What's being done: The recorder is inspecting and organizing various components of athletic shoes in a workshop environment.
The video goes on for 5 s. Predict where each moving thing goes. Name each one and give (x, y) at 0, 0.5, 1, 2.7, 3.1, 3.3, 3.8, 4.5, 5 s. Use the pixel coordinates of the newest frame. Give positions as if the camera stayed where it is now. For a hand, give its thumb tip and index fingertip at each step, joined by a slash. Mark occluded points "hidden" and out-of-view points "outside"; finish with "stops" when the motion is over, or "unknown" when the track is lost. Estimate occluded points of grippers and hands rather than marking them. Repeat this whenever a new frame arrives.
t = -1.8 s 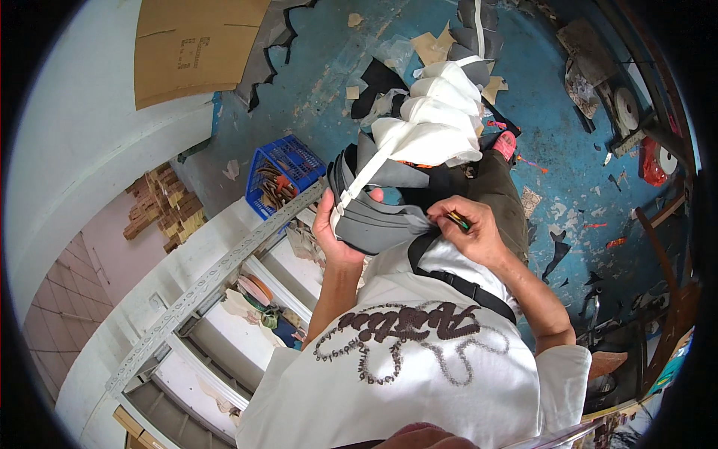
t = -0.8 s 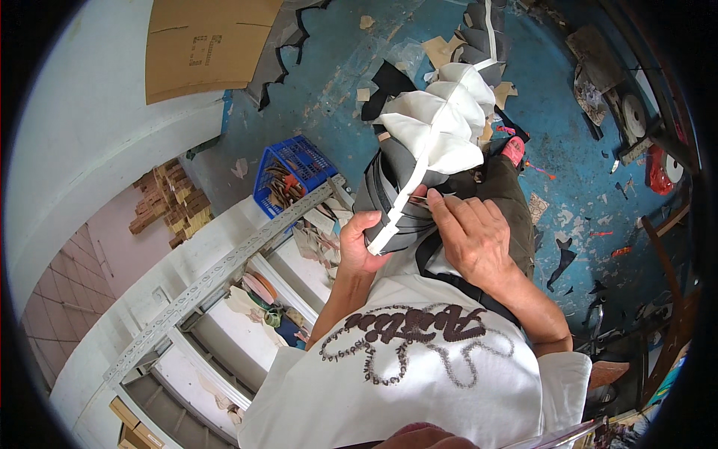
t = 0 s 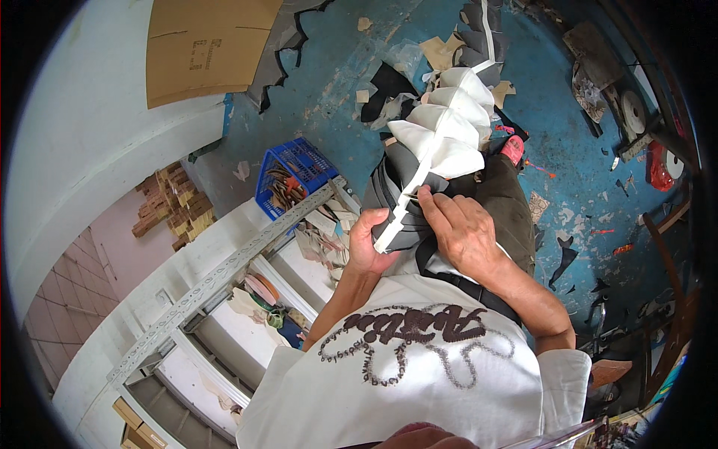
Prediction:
stack of gray shoe uppers: (398, 202) (399, 199) (395, 187) (399, 190) (394, 184) (401, 186) (391, 181) (376, 185) (387, 205)
chain of white and gray shoe uppers: (449, 118) (451, 113) (454, 114) (455, 116) (464, 120) (471, 126) (454, 107) (437, 114) (454, 135)
small green thread snips: (416, 198) (420, 198) (422, 209) (451, 178) (446, 188) (448, 190) (446, 219) (472, 178) (467, 179)
left hand: (380, 211)/(405, 203) (391, 215)/(411, 199) (402, 221)/(404, 199) (401, 216)/(401, 191) (395, 206)/(392, 187) (405, 210)/(405, 189) (363, 177)/(380, 166) (365, 186)/(367, 165) (348, 196)/(387, 186)
right hand: (441, 221)/(429, 191) (445, 222)/(435, 190) (451, 218)/(438, 189) (431, 195)/(433, 192) (443, 195)/(448, 190) (439, 200)/(444, 196) (453, 210)/(445, 195) (459, 175)/(463, 159) (442, 197)/(444, 179)

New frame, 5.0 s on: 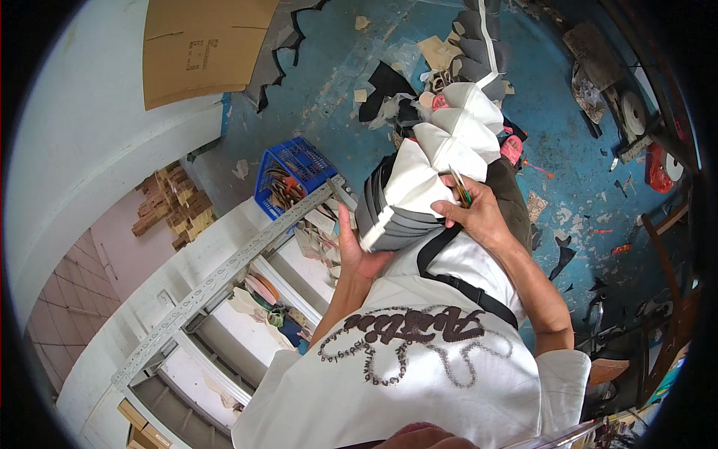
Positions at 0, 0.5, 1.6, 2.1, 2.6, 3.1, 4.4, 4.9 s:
stack of gray shoe uppers: (381, 213) (376, 208) (389, 214) (391, 211) (390, 212) (396, 207) outside hidden
chain of white and gray shoe uppers: (449, 144) (446, 135) (455, 147) (459, 147) (460, 146) (474, 141) (532, 87) (636, 139)
small green thread snips: (461, 189) (457, 200) (423, 225) (422, 227) (469, 225) (472, 182) (552, 103) (647, 149)
left hand: (343, 205)/(382, 194) (371, 231)/(382, 200) (395, 233)/(403, 209) (391, 235)/(403, 210) (383, 236)/(402, 204) (389, 232)/(411, 204) outside unknown
right hand: (435, 207)/(439, 188) (455, 198)/(459, 181) (445, 244)/(437, 214) (443, 240)/(439, 218) (463, 227)/(470, 205) (450, 191)/(458, 192) (545, 96)/(540, 107) (637, 146)/(633, 152)

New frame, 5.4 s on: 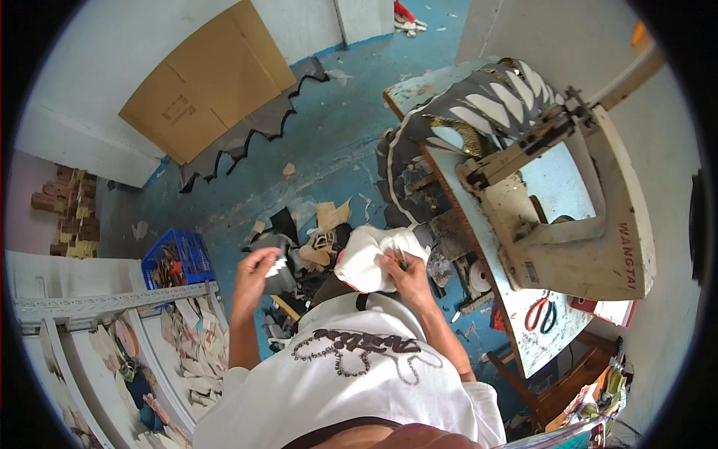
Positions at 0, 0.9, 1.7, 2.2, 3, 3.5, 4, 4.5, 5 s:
stack of gray shoe uppers: (275, 264) (248, 262) hidden hidden hidden hidden hidden hidden hidden
chain of white and gray shoe uppers: (379, 254) (283, 241) (253, 278) (262, 269) (251, 231) (238, 212) (252, 213) (251, 197) (262, 167)
small green thread snips: (399, 260) (287, 265) (353, 203) (405, 137) hidden hidden (615, 20) (603, 46) hidden
long clear plastic strip: hidden hidden (362, 193) (360, 195) (555, 30) (439, 57) (380, 94) (548, 58) (598, 57)
left hand: (272, 256)/(278, 254) (251, 271)/(261, 272) (203, 325)/(209, 320) (188, 312)/(197, 309) (192, 253)/(204, 254) (185, 226)/(192, 227) (190, 226)/(198, 229) (198, 217)/(202, 222) (216, 164)/(218, 172)
right hand: (383, 258)/(380, 265) (278, 268)/(279, 259) (349, 207)/(354, 202) (375, 173)/(373, 175) unknown

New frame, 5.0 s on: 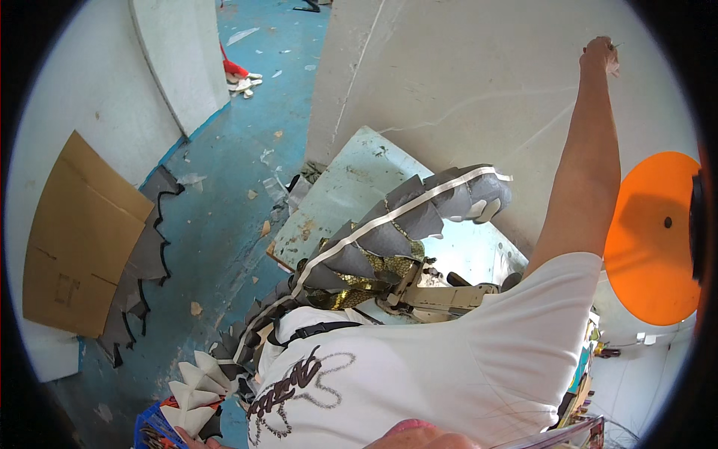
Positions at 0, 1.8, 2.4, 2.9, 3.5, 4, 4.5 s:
stack of gray shoe uppers: hidden hidden hidden hidden (269, 441) outside (482, 411)
chain of white and gray shoe uppers: (204, 382) (195, 358) (224, 425) (233, 433) (276, 430) (319, 424) (360, 409)
small green thread snips: (613, 49) hidden hidden hidden (295, 420) (335, 414) (351, 414)
long clear plastic strip: (494, 99) hidden (194, 318) hidden hidden hidden hidden
left hand: (174, 411)/(175, 407) (179, 404)/(180, 398) (225, 445)/(226, 441) (234, 442)/(235, 438) (261, 446)/(263, 439) outside (480, 442)/(483, 425)
right hand: (602, 41)/(597, 43) outside (172, 292)/(161, 281) (231, 389)/(232, 384) (282, 430)/(283, 422) (324, 428)/(325, 421) (348, 428)/(344, 415)

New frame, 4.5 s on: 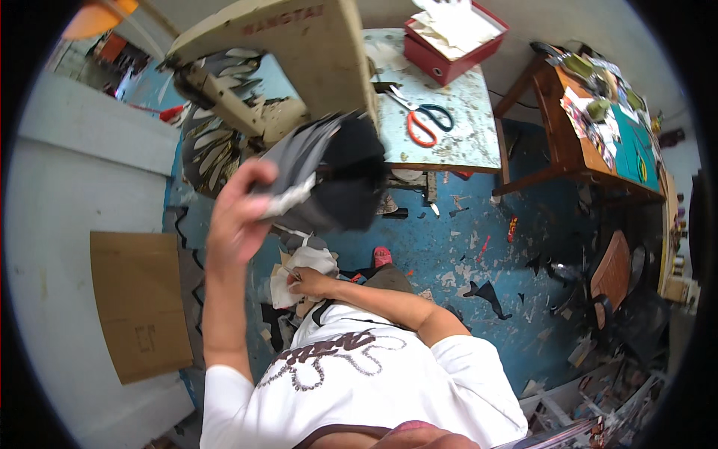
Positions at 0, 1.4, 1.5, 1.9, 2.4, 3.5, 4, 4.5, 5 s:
stack of gray shoe uppers: (323, 174) (350, 184) (350, 184) hidden hidden hidden hidden hidden hidden
chain of white and gray shoe uppers: (303, 269) (257, 337) (257, 344) (262, 355) (253, 355) (242, 346) (245, 348) (246, 348) (238, 348)
small green thread snips: (293, 276) (272, 330) (273, 336) (286, 355) (274, 360) (258, 356) (259, 358) (258, 359) (271, 338)
left hand: (257, 205)/(266, 176) (249, 358)/(260, 344) (254, 363)/(261, 352) (261, 376)/(269, 370) (259, 380)/(258, 371) (253, 371)/(251, 362) (256, 374)/(257, 365) (253, 375)/(258, 361) (246, 372)/(250, 361)
right hand: (291, 294)/(289, 282) (270, 346)/(264, 335) (270, 352)/(266, 341) (287, 369)/(286, 366) (276, 366)/(269, 355) (268, 357)/(253, 350) (268, 356)/(254, 351) (267, 356)/(252, 352) (270, 342)/(266, 334)

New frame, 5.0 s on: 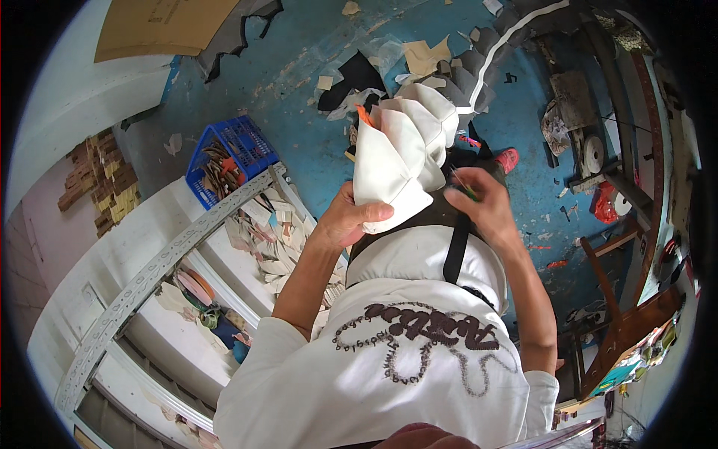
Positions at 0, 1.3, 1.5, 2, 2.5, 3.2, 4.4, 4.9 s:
chain of white and gray shoe uppers: (404, 148) (405, 163) (399, 161) (407, 166) (412, 157) (413, 152) (413, 160) (406, 172)
small green thread snips: (464, 187) (431, 224) (427, 227) (400, 204) (407, 187) (409, 182) (447, 185) (441, 208)
left hand: (389, 209)/(398, 185) (367, 202)/(375, 173) (359, 210)/(365, 174) (353, 216)/(370, 178) (370, 213)/(378, 176) (365, 215)/(380, 175) (371, 169)/(378, 156) (369, 202)/(381, 172)
right hand: (457, 190)/(460, 171) (416, 222)/(417, 205) (420, 229)/(423, 203) (424, 232)/(418, 194) (425, 222)/(424, 178) (424, 211)/(425, 177) (430, 190)/(424, 183) (439, 212)/(449, 183)

